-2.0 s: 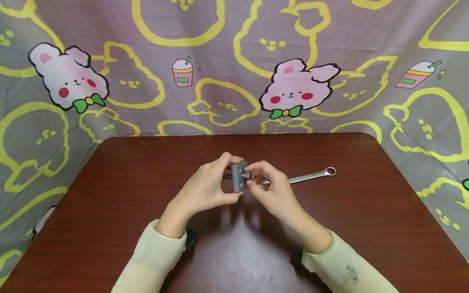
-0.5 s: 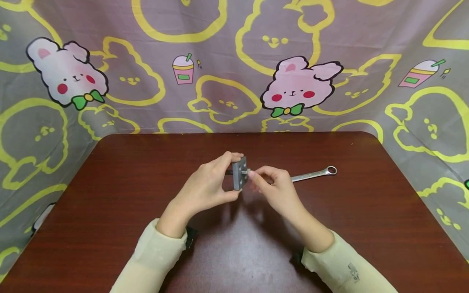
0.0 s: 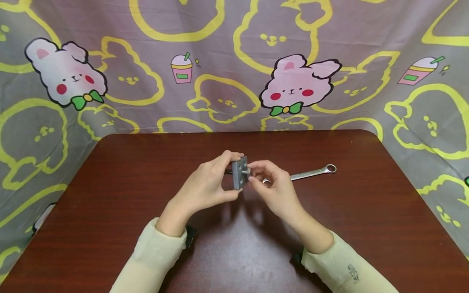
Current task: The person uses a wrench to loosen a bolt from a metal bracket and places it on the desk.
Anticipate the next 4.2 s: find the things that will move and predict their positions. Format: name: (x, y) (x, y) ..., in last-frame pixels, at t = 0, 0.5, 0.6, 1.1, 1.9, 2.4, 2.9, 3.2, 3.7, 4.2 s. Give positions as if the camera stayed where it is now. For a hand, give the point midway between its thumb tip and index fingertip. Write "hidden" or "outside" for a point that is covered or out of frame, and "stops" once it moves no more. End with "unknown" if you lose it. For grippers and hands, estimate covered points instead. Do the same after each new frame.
left hand: (239, 176) (241, 180) (240, 180) (237, 176) (237, 175) (237, 176) (238, 176) (238, 177) (237, 171) (235, 167)

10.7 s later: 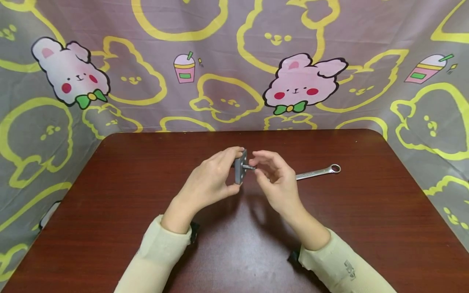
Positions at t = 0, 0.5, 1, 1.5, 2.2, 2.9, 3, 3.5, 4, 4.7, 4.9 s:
gray metal bracket with holes: (240, 166) (240, 166) (238, 167) (238, 167) (239, 169) (238, 170) stops
left hand: (240, 167) (240, 167) (239, 166) (239, 167) (239, 169) (239, 171) stops
right hand: (254, 163) (257, 163) (253, 171) stops

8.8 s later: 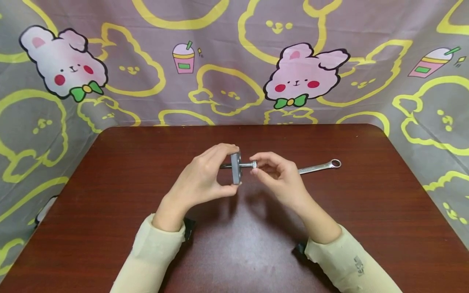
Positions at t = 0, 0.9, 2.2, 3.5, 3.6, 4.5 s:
gray metal bracket with holes: (236, 168) (230, 164) (235, 166) (229, 162) stops
silver hex bolt: (242, 165) (237, 161) (241, 163) (234, 159) (234, 160) (237, 157)
left hand: (236, 169) (229, 165) (234, 167) (228, 163) stops
right hand: (252, 167) (251, 163) (253, 163) (244, 160) (244, 160) (248, 154)

